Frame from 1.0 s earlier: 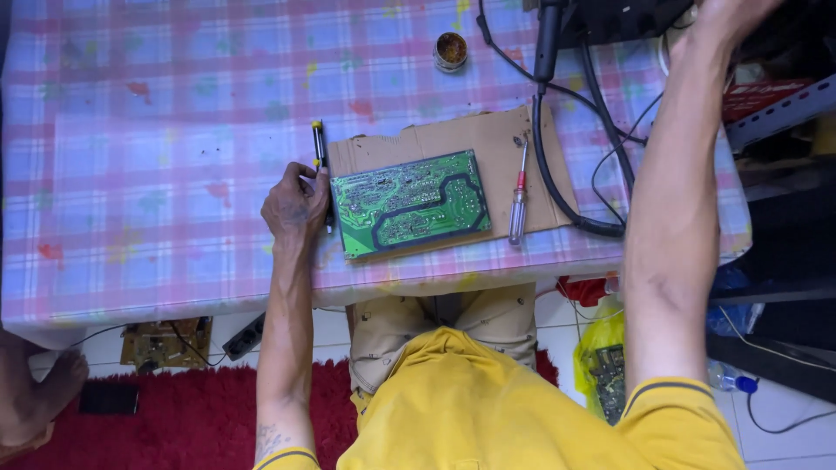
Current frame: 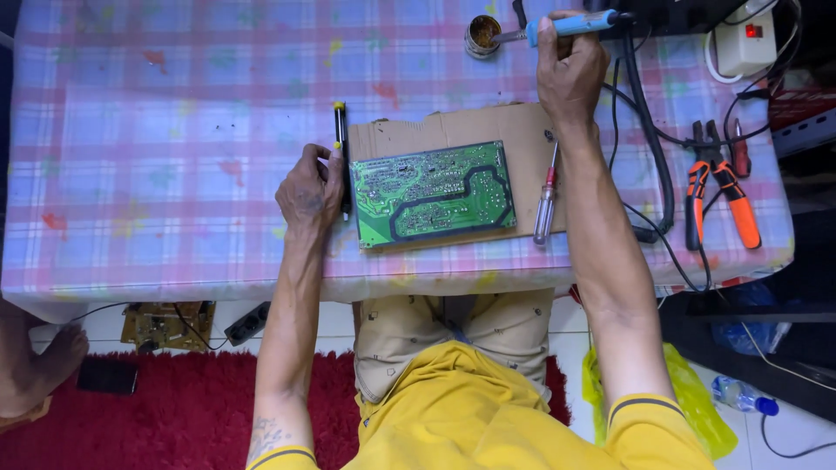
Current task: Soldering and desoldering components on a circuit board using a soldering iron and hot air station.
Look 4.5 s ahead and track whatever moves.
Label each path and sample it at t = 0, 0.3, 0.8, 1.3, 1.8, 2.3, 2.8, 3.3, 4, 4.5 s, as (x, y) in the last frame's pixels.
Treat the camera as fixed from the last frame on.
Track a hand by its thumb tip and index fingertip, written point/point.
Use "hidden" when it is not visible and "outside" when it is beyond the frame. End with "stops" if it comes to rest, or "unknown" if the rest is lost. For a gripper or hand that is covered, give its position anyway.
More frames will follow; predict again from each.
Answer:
blue-handled soldering iron: (546, 30) (535, 25) (546, 23) (535, 224) (521, 234) (522, 239) (525, 236) (536, 233) (520, 234) (509, 233)
left hand: (339, 150)/(328, 163) (337, 152)/(327, 163) (338, 154)/(327, 165) (388, 213)/(363, 155) (401, 258)/(386, 159) (403, 254)/(392, 154) (399, 255)/(390, 154) (400, 257)/(399, 159) (395, 249)/(389, 146) (399, 250)/(383, 150)
right hand: (546, 21)/(547, 26) (533, 16)/(535, 22) (547, 9)/(548, 12) (542, 227)/(551, 221) (530, 241)/(535, 232) (530, 245)/(536, 238) (534, 244)/(541, 236) (545, 245)/(553, 235) (528, 244)/(531, 235) (518, 242)/(522, 237)

